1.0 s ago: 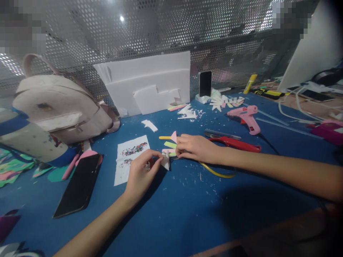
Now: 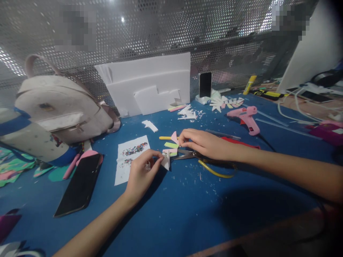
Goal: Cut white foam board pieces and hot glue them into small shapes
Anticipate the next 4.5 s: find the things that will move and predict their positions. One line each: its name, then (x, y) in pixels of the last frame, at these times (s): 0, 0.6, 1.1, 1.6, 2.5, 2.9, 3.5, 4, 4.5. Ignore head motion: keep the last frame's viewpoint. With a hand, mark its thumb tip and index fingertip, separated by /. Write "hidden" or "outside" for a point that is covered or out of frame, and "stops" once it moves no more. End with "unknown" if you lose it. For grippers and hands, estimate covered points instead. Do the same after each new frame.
right hand: (183, 143)/(183, 148) (210, 183)/(215, 186) (245, 197)/(245, 214) (189, 144)/(190, 147) (189, 142)/(191, 145) (180, 142)/(181, 144) (175, 149)/(173, 152) (173, 154)/(172, 157) (172, 155)/(171, 157)

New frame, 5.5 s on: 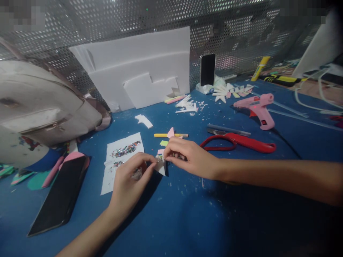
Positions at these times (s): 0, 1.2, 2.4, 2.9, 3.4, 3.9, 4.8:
right hand: (168, 158)/(166, 161) (168, 159)/(166, 161) (167, 159)/(166, 163) (168, 160)/(166, 163) (168, 160)/(166, 164) (168, 160)/(166, 164) (174, 141)/(169, 142)

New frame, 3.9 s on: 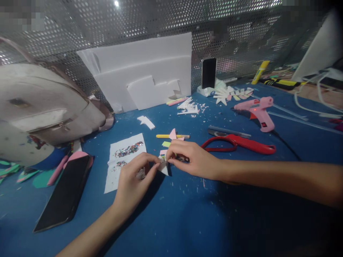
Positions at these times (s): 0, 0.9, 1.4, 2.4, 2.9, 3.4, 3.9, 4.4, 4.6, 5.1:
left hand: (156, 164)/(159, 167) (156, 163)/(160, 166) (160, 168)/(163, 171) stops
right hand: (170, 160)/(169, 163) (177, 141)/(172, 143) (170, 159)/(166, 162) (170, 166)/(169, 168) (170, 165)/(168, 168) (170, 164)/(169, 167) (170, 164)/(166, 165) (170, 163)/(167, 166) stops

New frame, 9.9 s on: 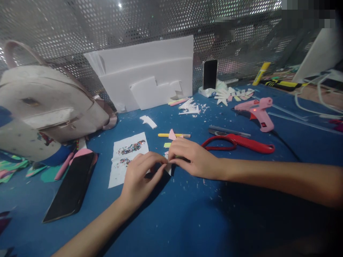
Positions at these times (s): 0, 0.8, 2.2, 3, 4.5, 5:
small foam fishbone craft with pastel strips: (167, 153) (166, 153) (166, 154) (154, 142) (189, 65) (249, 50)
left hand: (164, 165)/(166, 166) (162, 162)/(165, 164) (162, 163)/(163, 164) (148, 124)/(150, 127) outside/(202, 3) outside/(261, 2)
right hand: (172, 160)/(173, 165) (170, 162)/(169, 162) (171, 158)/(169, 160) (177, 146)/(171, 137) (180, 143)/(177, 152) (178, 147)/(177, 152)

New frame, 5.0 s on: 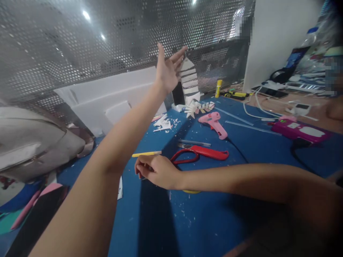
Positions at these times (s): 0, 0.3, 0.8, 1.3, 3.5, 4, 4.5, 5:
small foam fishbone craft with pastel strips: (190, 81) (194, 94) (198, 108) stops
white foam sheet with jagged cut edges: (121, 116) (121, 116) (121, 116) (121, 116) outside outside outside (119, 253)
scissors with red and yellow handles: (174, 161) (174, 161) (174, 161) (174, 161) (174, 161) (171, 169) (169, 164) (169, 164)
red utility knife: (206, 152) (206, 152) (206, 152) (206, 152) (206, 152) (206, 152) (197, 148) (203, 146)
right hand: (139, 169)/(139, 174) (140, 170)/(140, 176) (139, 171)/(138, 176) (147, 146)/(146, 154) (163, 182)/(167, 174) (186, 194)/(188, 181) (184, 184)/(184, 174) (203, 153)/(199, 146)

